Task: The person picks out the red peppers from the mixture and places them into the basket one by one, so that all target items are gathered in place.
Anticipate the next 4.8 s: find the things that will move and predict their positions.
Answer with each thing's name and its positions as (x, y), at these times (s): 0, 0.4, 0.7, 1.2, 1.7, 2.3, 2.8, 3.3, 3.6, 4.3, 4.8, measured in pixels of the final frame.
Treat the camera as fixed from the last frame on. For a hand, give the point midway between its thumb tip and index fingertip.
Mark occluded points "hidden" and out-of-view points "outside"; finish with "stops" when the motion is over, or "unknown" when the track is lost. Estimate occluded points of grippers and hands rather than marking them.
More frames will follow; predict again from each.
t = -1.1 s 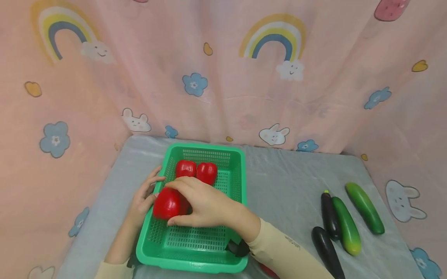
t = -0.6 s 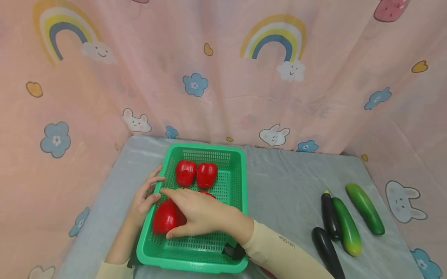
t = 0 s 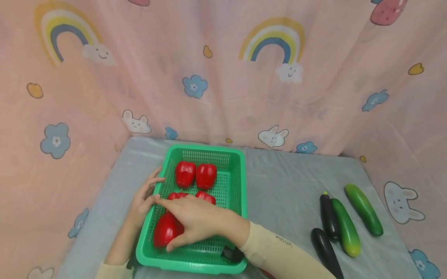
right hand: (171, 222) (171, 229) (173, 227) (172, 229) (176, 229) (175, 226) (174, 221) (176, 216) (184, 213) (195, 215) (209, 215)

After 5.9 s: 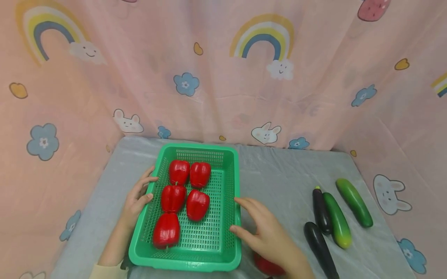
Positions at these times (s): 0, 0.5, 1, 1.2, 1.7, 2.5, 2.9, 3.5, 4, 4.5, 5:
red bell pepper: (270, 259) (270, 259) (270, 259) (270, 259) (271, 259) (274, 257) (273, 254) (267, 241) (265, 234) (262, 222) (254, 214)
right hand: (240, 212) (258, 217) (269, 235) (271, 243) (273, 254) (276, 255) (274, 249) (271, 237) (269, 229) (270, 219) (264, 212)

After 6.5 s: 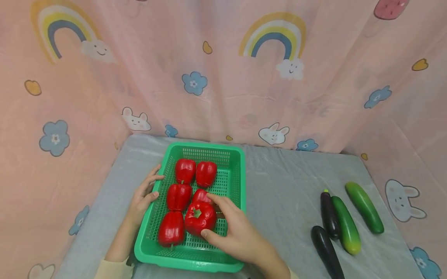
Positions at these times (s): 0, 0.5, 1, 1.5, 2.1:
red bell pepper: (200, 219) (196, 230) (195, 234) stops
right hand: (213, 212) (205, 214) (203, 219) (207, 218) (209, 215)

